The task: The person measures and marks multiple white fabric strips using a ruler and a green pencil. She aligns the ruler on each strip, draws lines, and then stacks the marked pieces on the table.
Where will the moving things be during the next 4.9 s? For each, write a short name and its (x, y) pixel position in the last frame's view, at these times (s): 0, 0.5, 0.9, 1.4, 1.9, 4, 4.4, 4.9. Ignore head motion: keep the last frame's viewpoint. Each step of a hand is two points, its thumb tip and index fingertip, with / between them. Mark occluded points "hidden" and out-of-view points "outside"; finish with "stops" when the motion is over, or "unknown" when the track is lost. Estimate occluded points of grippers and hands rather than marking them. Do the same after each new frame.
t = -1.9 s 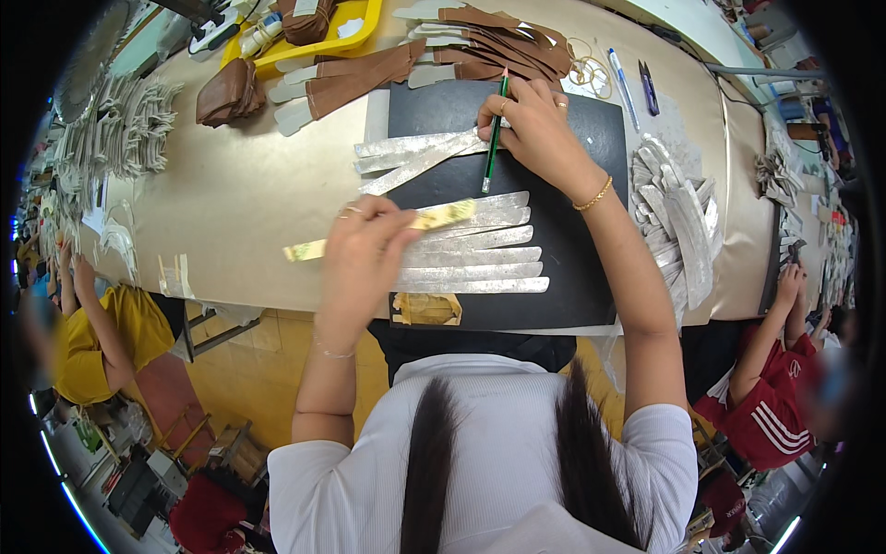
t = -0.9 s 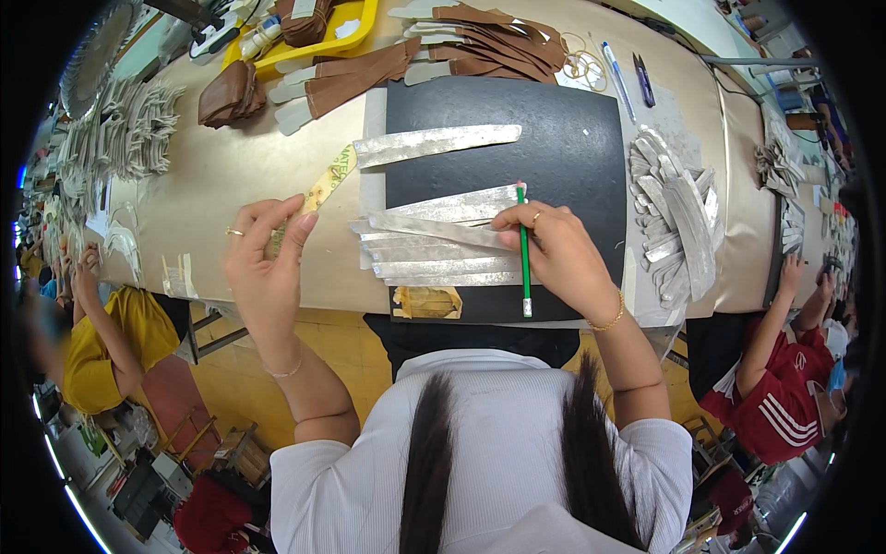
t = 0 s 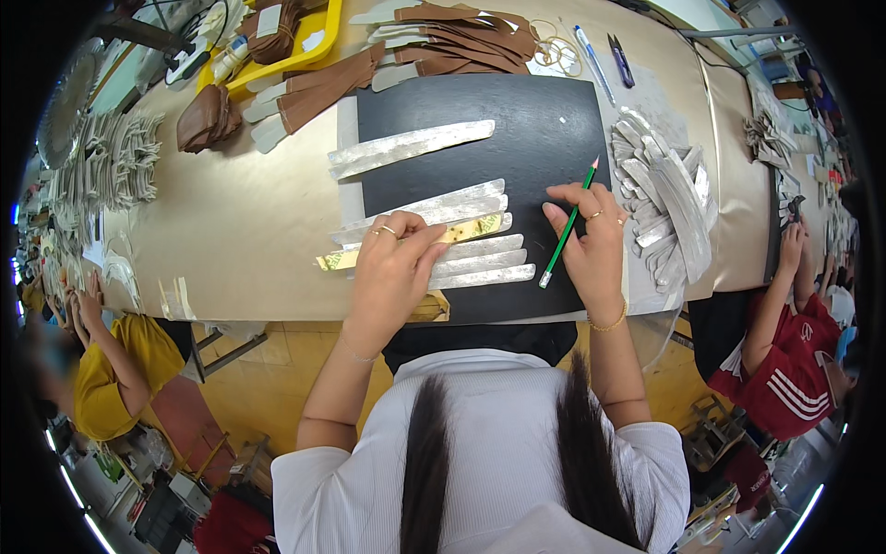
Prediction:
green pencil: (569, 224) (563, 229) (545, 245) (502, 237) (482, 134) (581, 238) (526, 249) (514, 252)
yellow patterned ruler: (410, 242) (413, 241) (412, 242) (413, 245) (406, 248) (420, 262) stops
white fabric strip: (410, 141) (410, 141) (410, 141) (410, 141) (411, 142) (464, 253) stops
left hand: (441, 246)/(440, 229) (446, 241)/(445, 225) (448, 240)/(448, 225) (450, 238)/(451, 228) (439, 247)/(438, 232) (454, 267)/(455, 249) stops
right hand: (545, 210)/(552, 194) (542, 215)/(545, 198) (494, 228)/(493, 210) (458, 234)/(463, 224) (474, 134)/(474, 121) (554, 215)/(562, 199) (479, 250)/(484, 249) (465, 256)/(476, 251)

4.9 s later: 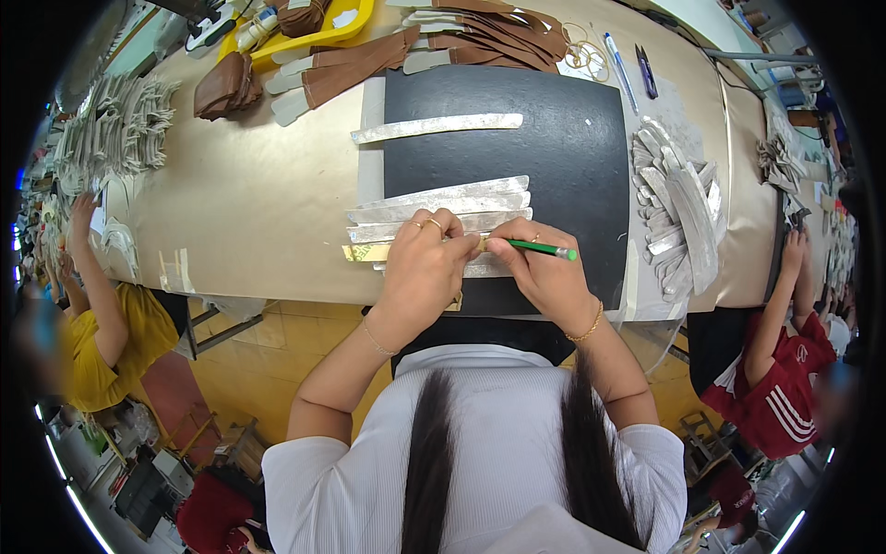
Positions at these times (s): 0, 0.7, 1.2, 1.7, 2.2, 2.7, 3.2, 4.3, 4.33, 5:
green pencil: (532, 247) (509, 127) (439, 218) (517, 264) (582, 244) (584, 247) (566, 284) (585, 194) (587, 189) (594, 99)
yellow patterned ruler: (435, 249) (435, 250) (417, 304) (423, 315) (441, 265) (448, 265) (444, 266) (292, 197) (293, 195) (319, 158)
white fabric strip: (436, 125) (435, 125) (389, 211) (446, 270) (476, 271) stops
left hand: (473, 253)/(475, 243) (471, 261)/(472, 245) (457, 325)/(457, 312) (460, 330)/(463, 314) (472, 275)/(471, 255) (479, 273)/(479, 254) (479, 270)/(483, 256) (310, 184)/(301, 173) (307, 180)/(298, 170) (337, 147)/(330, 135)
right hand: (483, 246)/(494, 242) (488, 129)/(495, 115) (420, 219)/(426, 210) (496, 263)/(501, 256) (560, 227)/(568, 219) (563, 229)/(567, 221) (515, 267)/(515, 254) (580, 178)/(570, 158) (583, 174)/(571, 153) (596, 102)/(599, 90)

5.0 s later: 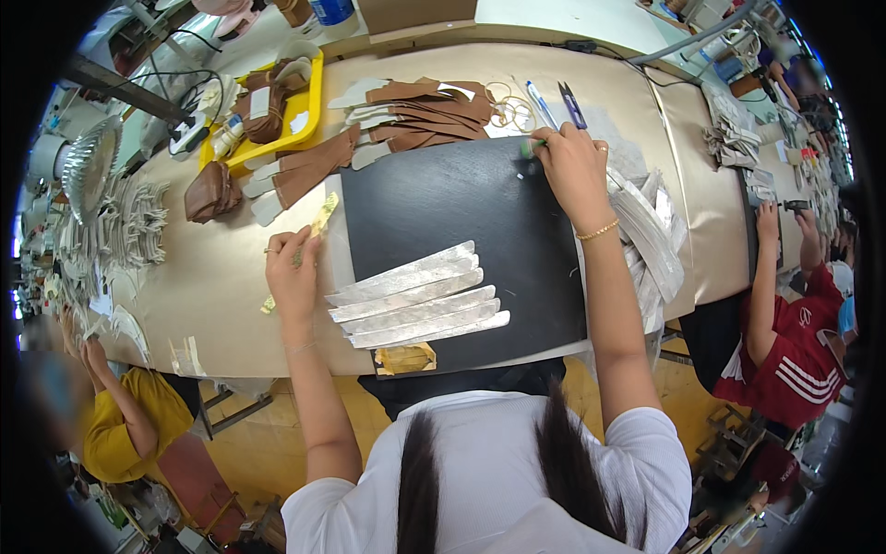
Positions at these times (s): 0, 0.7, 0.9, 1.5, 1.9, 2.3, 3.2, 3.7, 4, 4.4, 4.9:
green pencil: (532, 148) (493, 132) (492, 136) (492, 136) (492, 136) (493, 138) (543, 103) (553, 103) stops
yellow patterned ruler: (299, 251) (370, 193) (407, 153) (519, 95) (567, 84) (539, 95) stops
bunch of white fabric strips: (415, 298) (415, 298) (415, 298) (415, 298) (415, 298) (415, 298) (415, 298) (429, 295) (420, 285) (429, 292) (443, 299)
left hand: (314, 237)/(307, 227) (392, 195)/(389, 178) (438, 159)/(436, 142) (536, 107)/(528, 97) (500, 112)/(490, 110) (478, 137)/(473, 132) (431, 212)/(427, 187) (425, 287)/(412, 263) (420, 280)/(405, 261) (436, 308)/(423, 284) (451, 305)/(439, 273)
right hand: (532, 151)/(534, 139) (504, 126)/(494, 119) (541, 114)/(526, 98) (574, 145)/(574, 133) (574, 97)/(575, 87) (545, 106)/(544, 93) (556, 116)/(557, 111) (485, 276)/(481, 257) (496, 281)/(499, 271) (516, 277)/(518, 268) (498, 306)/(501, 283)

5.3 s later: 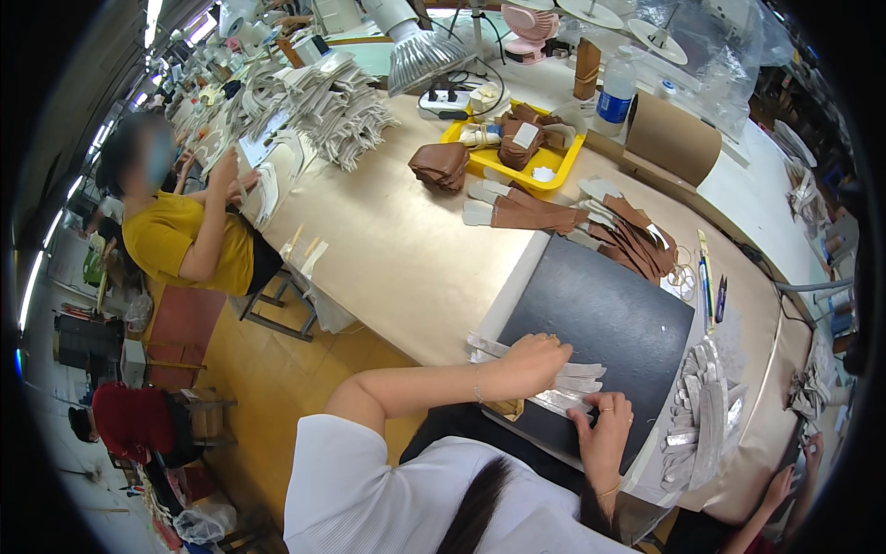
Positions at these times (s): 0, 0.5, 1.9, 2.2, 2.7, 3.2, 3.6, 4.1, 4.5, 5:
bunch of white fabric strips: (551, 374) (551, 372) (526, 305) (548, 296) (602, 361) (623, 366) (679, 414) (698, 450) (713, 439) hidden
left hand: (548, 385)/(555, 364) (547, 384)/(549, 365) (522, 325)/(526, 309) (549, 312)/(550, 304) (609, 356)/(610, 355) (609, 384)/(620, 359) (601, 430)/(621, 402) (585, 405)/(601, 375) (553, 381)/(562, 356) (464, 404)/(464, 391)
right hand: (570, 415)/(589, 400) (565, 417)/(584, 401) (549, 419)/(561, 406) (550, 420)/(557, 410) (619, 370)/(630, 357) (618, 372)/(644, 344) (652, 426)/(653, 408) (714, 455)/(716, 434) (731, 398)/(732, 362) (595, 373)/(578, 354)

